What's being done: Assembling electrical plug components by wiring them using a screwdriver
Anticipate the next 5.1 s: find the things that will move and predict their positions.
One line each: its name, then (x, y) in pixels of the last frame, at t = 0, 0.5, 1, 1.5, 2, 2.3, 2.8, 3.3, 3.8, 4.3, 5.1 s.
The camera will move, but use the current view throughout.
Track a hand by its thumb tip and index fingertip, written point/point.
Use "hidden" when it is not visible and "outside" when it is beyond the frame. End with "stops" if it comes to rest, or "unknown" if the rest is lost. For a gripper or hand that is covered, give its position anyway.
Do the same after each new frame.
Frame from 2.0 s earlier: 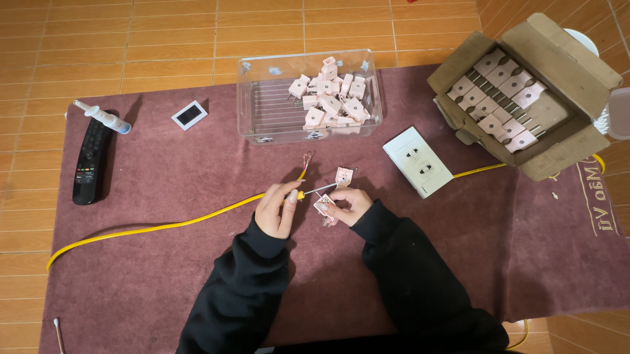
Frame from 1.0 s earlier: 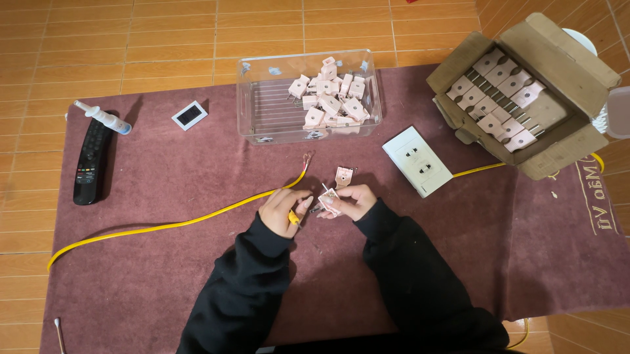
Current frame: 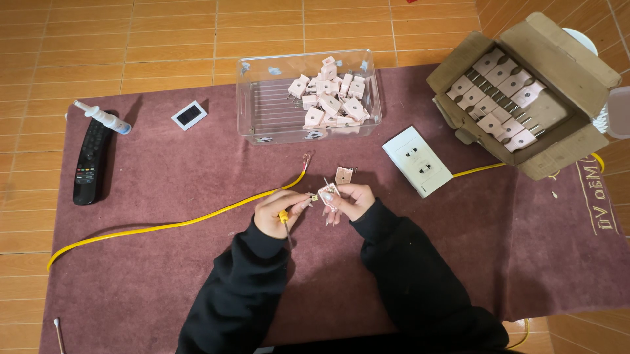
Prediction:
yellow and blue screwdriver: (283, 217) (282, 218) (284, 220) (279, 218) (277, 215) (284, 216) (289, 224) (287, 190) (303, 201) stops
pink plug body with prongs: (329, 196) (326, 203) (326, 206) (327, 207) (326, 208) (324, 208) (323, 222) (339, 187) (345, 179) stops
left hand: (307, 202)/(309, 199) (306, 203)/(307, 200) (308, 203)/(311, 203) (308, 208)/(311, 206) (307, 207)/(308, 203) (310, 207)/(310, 205) (314, 211)/(313, 208) (296, 193)/(294, 179) (307, 209)/(309, 197) (305, 208)/(307, 200) (309, 201)/(313, 193)
right hand: (330, 196)/(324, 197) (330, 194)/(323, 201) (329, 196)/(326, 210) (328, 198)/(327, 213) (327, 200)/(321, 209) (323, 204)/(321, 212) (322, 227)/(322, 231) (339, 188)/(335, 183) (341, 180)/(343, 174) (342, 181)/(345, 174) (349, 179)/(349, 172)

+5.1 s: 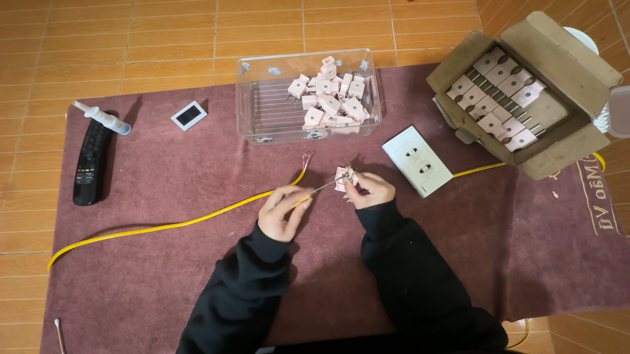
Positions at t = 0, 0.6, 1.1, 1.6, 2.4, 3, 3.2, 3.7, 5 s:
yellow and blue screwdriver: (305, 198) (304, 194) (308, 194) (307, 197) (293, 191) stops
pink plug body with prongs: (345, 178) (346, 178) (346, 178) (345, 178) (339, 184) (339, 182) (338, 183) (340, 184) (335, 196)
pink plug cover: hidden hidden hidden hidden (327, 206) (329, 212) (325, 207) (318, 208) (311, 199)
left hand: (309, 201)/(313, 193) (302, 197)/(303, 181) (307, 201)/(314, 193) (305, 200)/(310, 189) (328, 218)/(327, 197) (330, 226)/(321, 213) (325, 220)/(320, 206) (314, 210)/(322, 204) (322, 211)/(307, 181)
right hand: (349, 179)/(349, 172) (348, 179)/(349, 171) (350, 179)/(350, 170) (348, 179)/(348, 172) (334, 187)/(336, 178) (335, 185)/(338, 176) (334, 185)/(337, 177) (333, 186)/(336, 178) (335, 195)/(329, 195)

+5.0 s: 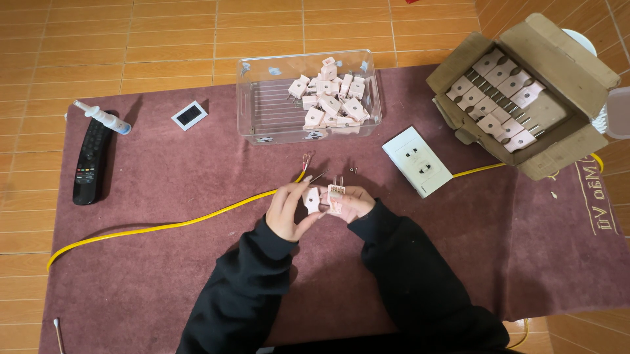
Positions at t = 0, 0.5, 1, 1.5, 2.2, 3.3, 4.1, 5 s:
pink plug body with prongs: (336, 197) (335, 189) (323, 201) (323, 203) (328, 236) (333, 183) (361, 166) (348, 170)
left hand: (323, 211)/(308, 181) (323, 211)/(311, 186) (326, 217)/(318, 191) (329, 218)/(323, 193) (316, 237)/(325, 212) (293, 193)/(294, 182) (290, 191)/(282, 185) (282, 190)/(284, 185)
right hand: (336, 196)/(330, 195) (332, 189)/(330, 185) (320, 206)/(318, 196) (320, 209)/(316, 196) (332, 231)/(334, 242) (330, 190)/(335, 181) (361, 168)/(359, 167) (342, 178)/(346, 172)

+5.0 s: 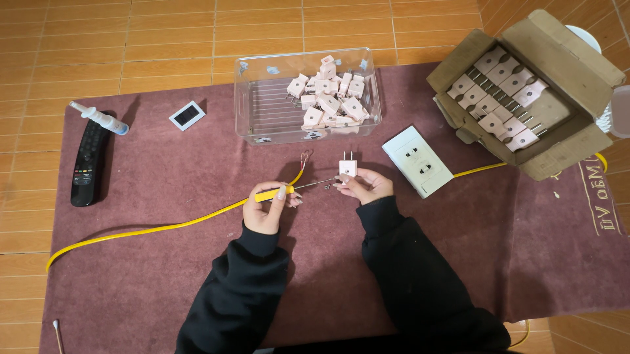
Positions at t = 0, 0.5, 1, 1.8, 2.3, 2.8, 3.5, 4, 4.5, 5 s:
yellow and blue screwdriver: (286, 190) (291, 191) (286, 189) (289, 189) (292, 190) (287, 190) (284, 188) (274, 186) (281, 186) (297, 192)
pink plug body with prongs: (348, 169) (349, 168) (346, 171) (337, 177) (338, 175) (346, 172) (333, 185) (344, 175) stops
left hand: (281, 189)/(283, 184) (292, 191)/(291, 187) (278, 188)/(282, 183) (284, 191)/(287, 183) (287, 191)/(288, 184) (287, 187)/(286, 187) (279, 184)/(282, 183) (264, 182)/(270, 182) (277, 187)/(276, 182) (301, 199)/(294, 186)
right hand: (341, 177)/(346, 171) (343, 176)/(347, 171) (340, 179)/(343, 172) (336, 187)/(336, 181) (337, 186)/(338, 177) (345, 178)/(346, 173) (337, 189)/(332, 186) (343, 181)/(342, 176) stops

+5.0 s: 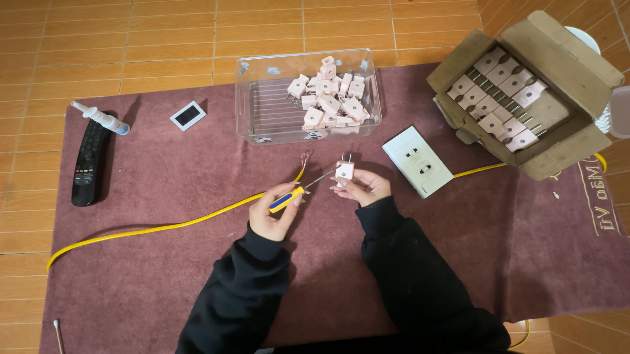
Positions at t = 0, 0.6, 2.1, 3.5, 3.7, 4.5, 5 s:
left hand: (301, 199)/(295, 186) (304, 209)/(306, 200) (306, 198)/(310, 187) (291, 191)/(295, 179) (310, 201)/(308, 189) (299, 198)/(313, 195) (304, 201)/(315, 203)

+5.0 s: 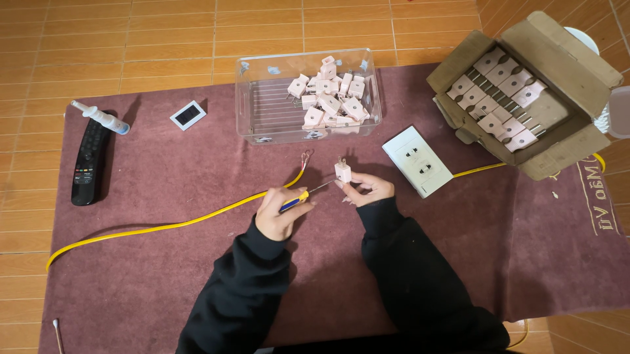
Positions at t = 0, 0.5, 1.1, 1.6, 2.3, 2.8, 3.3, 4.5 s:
pink plug body with prongs: (343, 172) (344, 172) (345, 173) (395, 154) (548, 127) (549, 114) (549, 104) (533, 105)
left hand: (303, 202)/(315, 204) (300, 199)/(311, 199) (307, 204)/(312, 194) (304, 198)/(307, 190) (306, 202)/(308, 192) (307, 203)/(309, 193) (308, 204)/(310, 196) (305, 203)/(311, 199)
right hand: (341, 183)/(349, 171) (343, 184)/(350, 171) (347, 188)/(351, 171) (391, 165)/(402, 157) (557, 133)/(567, 121) (545, 105)/(543, 108) (537, 115)/(545, 113) (286, 88)/(283, 80)

